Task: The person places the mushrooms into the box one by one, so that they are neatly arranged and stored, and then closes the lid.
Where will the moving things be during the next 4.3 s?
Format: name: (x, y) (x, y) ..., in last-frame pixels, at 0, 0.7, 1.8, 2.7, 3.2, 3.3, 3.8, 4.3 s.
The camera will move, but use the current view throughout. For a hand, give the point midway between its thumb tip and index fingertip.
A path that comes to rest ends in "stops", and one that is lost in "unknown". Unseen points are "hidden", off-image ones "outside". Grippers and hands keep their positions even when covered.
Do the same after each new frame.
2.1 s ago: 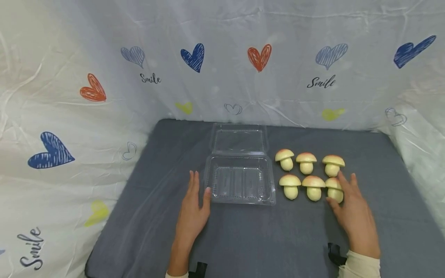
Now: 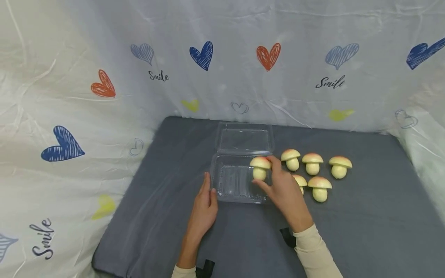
yellow mushroom with red-tinted cap: (260, 168) (241, 169) (231, 168) stops
right hand: (260, 170) (240, 171) (229, 171) (229, 170) (243, 160) (250, 158) (294, 156) (320, 172)

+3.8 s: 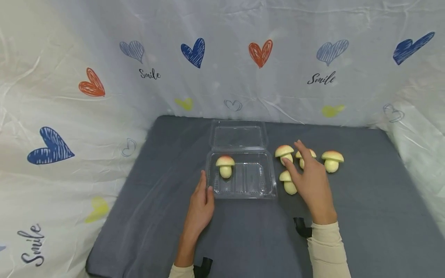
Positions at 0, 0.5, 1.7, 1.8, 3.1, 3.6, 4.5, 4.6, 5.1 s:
yellow mushroom with red-tinted cap: (313, 183) (313, 183) (314, 183) (316, 183) (283, 162) (259, 163) (247, 165) stops
right hand: (287, 152) (313, 167) (315, 182) (317, 183) (284, 165) (259, 165) (248, 168) stops

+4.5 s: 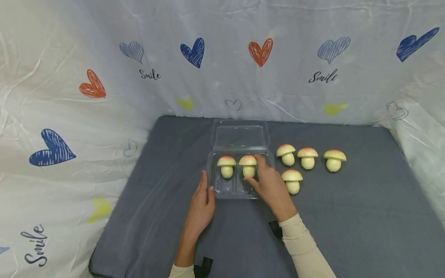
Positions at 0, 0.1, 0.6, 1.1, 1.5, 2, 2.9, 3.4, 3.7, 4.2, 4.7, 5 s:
right hand: (248, 167) (248, 168) (246, 168) (243, 168) (242, 168) (242, 169) (247, 165) (264, 158) (279, 159) (294, 167) (297, 175) (294, 180)

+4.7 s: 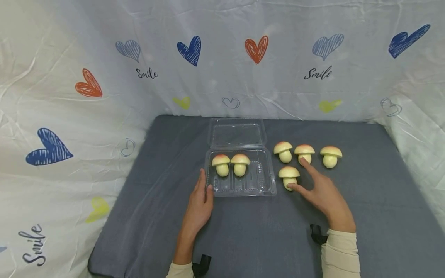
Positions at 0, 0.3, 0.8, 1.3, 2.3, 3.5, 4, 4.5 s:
yellow mushroom with red-tinted cap: (289, 178) (289, 178) (289, 178) (289, 176) (287, 167) (264, 161) (258, 161) (256, 161)
right hand: (294, 171) (291, 176) (288, 177) (288, 176) (288, 167) (263, 163) (257, 162) (254, 162)

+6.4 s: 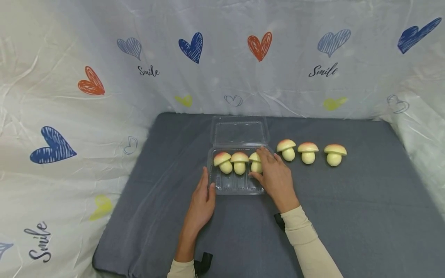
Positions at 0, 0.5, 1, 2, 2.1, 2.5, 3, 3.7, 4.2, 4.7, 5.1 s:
right hand: (252, 163) (252, 163) (252, 163) (281, 140) (288, 138) (317, 134) (334, 141) (333, 150) (336, 153) (340, 152) (342, 149)

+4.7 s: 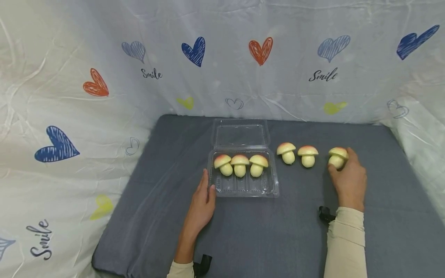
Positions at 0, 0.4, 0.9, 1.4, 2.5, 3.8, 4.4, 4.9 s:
yellow mushroom with red-tinted cap: (338, 158) (338, 153) (334, 150) (314, 149) (267, 160) (232, 177) (227, 180) (224, 182)
right hand: (340, 156) (342, 153) (336, 150) (316, 150) (268, 161) (232, 179) (227, 182) (223, 183)

